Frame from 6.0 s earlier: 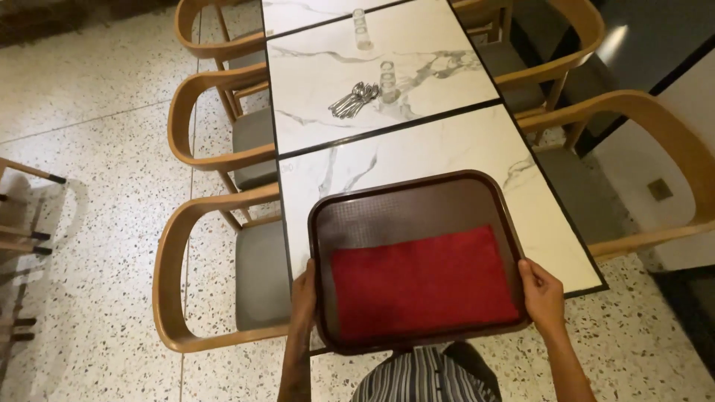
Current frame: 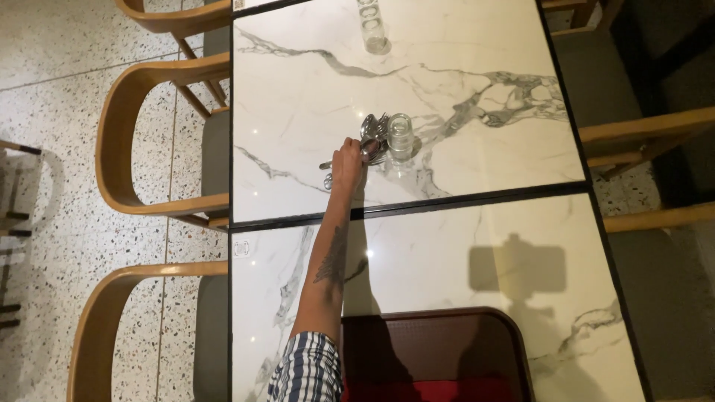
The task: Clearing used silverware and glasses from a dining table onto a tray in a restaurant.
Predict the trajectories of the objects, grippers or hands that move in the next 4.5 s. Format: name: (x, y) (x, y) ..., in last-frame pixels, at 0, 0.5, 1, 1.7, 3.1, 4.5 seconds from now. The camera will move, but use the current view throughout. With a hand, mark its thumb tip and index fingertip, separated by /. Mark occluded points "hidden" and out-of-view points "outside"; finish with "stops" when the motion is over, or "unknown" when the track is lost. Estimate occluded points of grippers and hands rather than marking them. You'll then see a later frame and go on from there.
bunch of silver forks and spoons: (357, 151) (348, 151) (335, 175) outside outside outside
left hand: (357, 154)/(358, 149) (349, 153)/(347, 152) (335, 197)/(333, 188) outside outside outside

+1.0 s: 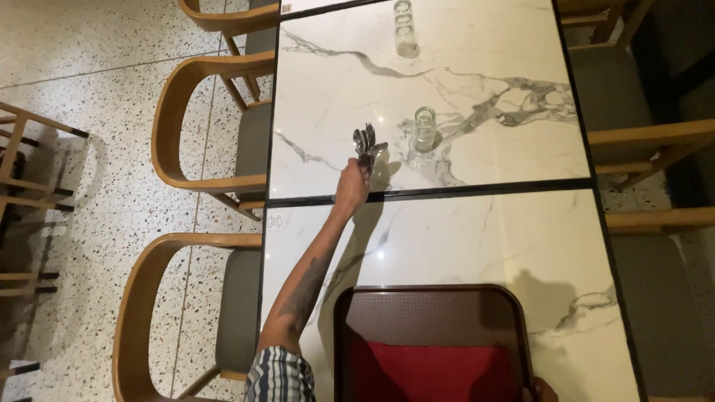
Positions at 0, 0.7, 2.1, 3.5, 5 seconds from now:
bunch of silver forks and spoons: (363, 160) outside outside outside outside
silver spoons: hidden hidden hidden outside (370, 318)
left hand: (361, 179)/(360, 171) outside outside outside outside
right hand: (525, 385)/(525, 379) outside/(475, 395) outside outside (353, 318)/(361, 300)

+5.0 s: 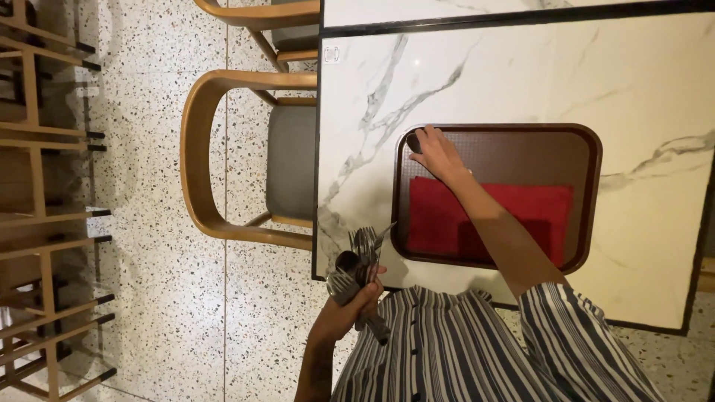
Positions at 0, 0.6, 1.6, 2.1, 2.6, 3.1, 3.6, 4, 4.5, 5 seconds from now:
bunch of silver forks and spoons: (361, 279) (392, 271) (503, 327) (499, 339) (509, 353) (501, 337) (490, 338) (469, 306) (481, 298) (484, 287)
silver spoons: hidden hidden hidden hidden (574, 343) (606, 396) (623, 397) outside (566, 326) (549, 286)
left hand: (375, 285)/(386, 269) (404, 256)/(426, 274) (529, 346)/(541, 340) (525, 364)/(508, 374) (547, 380)/(506, 383) (516, 373)/(530, 357) (499, 377)/(517, 363) (490, 320)/(483, 327) (510, 302)/(517, 293) (525, 304)/(518, 284)
right hand: (410, 157)/(420, 139) (430, 177)/(438, 158) (545, 328)/(543, 299) (548, 327)/(533, 291) (559, 343)/(547, 309) (590, 384)/(571, 368) (658, 356)/(635, 342) outside (589, 271)/(567, 264) (607, 237)/(584, 224)

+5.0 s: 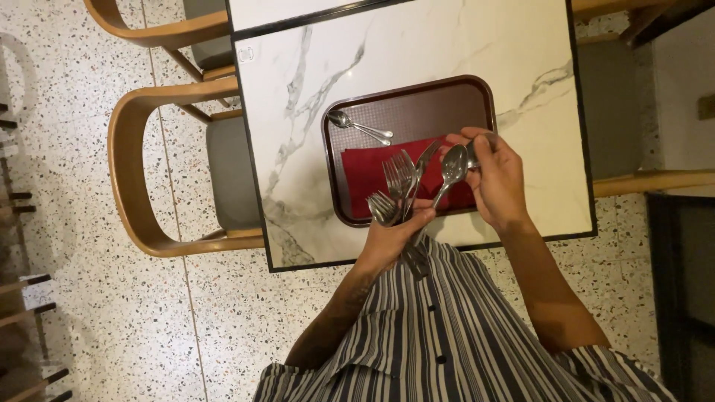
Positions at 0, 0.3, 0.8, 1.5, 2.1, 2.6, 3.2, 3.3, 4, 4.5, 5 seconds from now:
bunch of silver forks and spoons: (402, 210) (402, 206) (384, 203) (310, 246) (302, 244) (307, 239) (358, 205) (371, 192) (422, 187) (404, 197) (399, 210)
silver spoons: (447, 188) (442, 188) (420, 173) (363, 128) (358, 127) stops
left hand: (435, 212)/(431, 202) (435, 209)/(430, 202) (414, 196)/(415, 195) (321, 230)/(325, 233) (314, 227)/(319, 231) (315, 227)/(323, 227) (368, 201)/(383, 192) (384, 195)/(393, 183) (436, 206)/(426, 208) (421, 206)/(417, 229) (400, 211)/(416, 226)
right hand: (482, 137)/(465, 133) (472, 146)/(444, 141) (416, 180)/(414, 170) (368, 132)/(368, 131) (365, 136)/(366, 133) (369, 133)/(369, 130) (387, 151)/(387, 150) (392, 164)/(394, 156) (407, 188)/(403, 177) (398, 185)/(393, 176) (395, 185)/(385, 176)

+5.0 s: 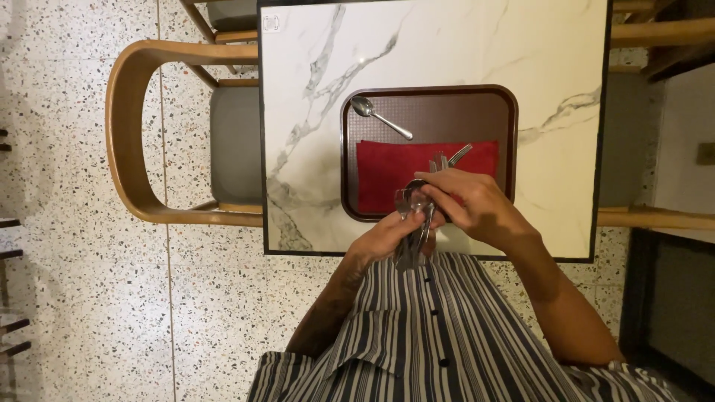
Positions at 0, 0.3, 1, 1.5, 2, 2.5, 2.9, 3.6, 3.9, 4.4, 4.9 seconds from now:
bunch of silver forks and spoons: (421, 214) (416, 218) (374, 205) (404, 205) (415, 215) (398, 201) (383, 200) (315, 230) (308, 241) (332, 240) (371, 237)
silver spoons: (418, 210) (423, 208) (429, 180) (428, 193) (443, 221) (439, 203) (412, 194) (383, 117) (380, 115) (380, 114) (388, 118)
left hand: (422, 216)/(436, 233) (434, 223)/(429, 250) (399, 205)/(403, 220) (430, 204)/(433, 196) (447, 223)/(446, 216) (436, 206)/(431, 196) (421, 201)/(413, 196) (321, 220)/(332, 215) (313, 225)/(325, 221) (347, 235)/(344, 226) (385, 229)/(389, 223)
right hand: (427, 190)/(416, 180) (425, 185)/(420, 175) (443, 140)/(432, 138) (436, 148)/(428, 139) (444, 173)/(448, 153) (447, 215)/(436, 212) (426, 217)/(422, 204) (397, 116)/(399, 116) (395, 115)/(395, 116) (392, 124)/(391, 108) (394, 149)/(384, 141)

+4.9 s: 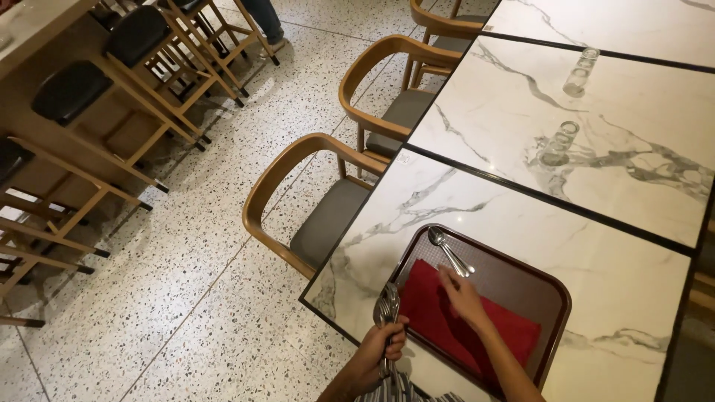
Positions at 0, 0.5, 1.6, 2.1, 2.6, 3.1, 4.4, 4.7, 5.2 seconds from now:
bunch of silver forks and spoons: (388, 324) (411, 328) (430, 318) (434, 314) (433, 317) (443, 324) (426, 335) (451, 340) (438, 342)
silver forks: hidden hidden hidden hidden hidden (462, 328) (462, 400) (476, 359) (486, 353)
left hand: (401, 325)/(408, 322) (426, 324)/(438, 328) (449, 318)/(455, 332) (450, 315)/(437, 335) (453, 312)/(445, 338) (472, 321)/(482, 328) (441, 345)/(450, 345) (454, 359)/(464, 340) (447, 342)/(458, 355)
right hand: (442, 272)/(437, 265) (437, 286)/(435, 281) (468, 308)/(471, 290) (475, 310)/(479, 293) (479, 301)/(450, 299) (471, 318)/(459, 300) (456, 376)/(468, 357) (447, 342)/(467, 339) (478, 333)/(473, 339)

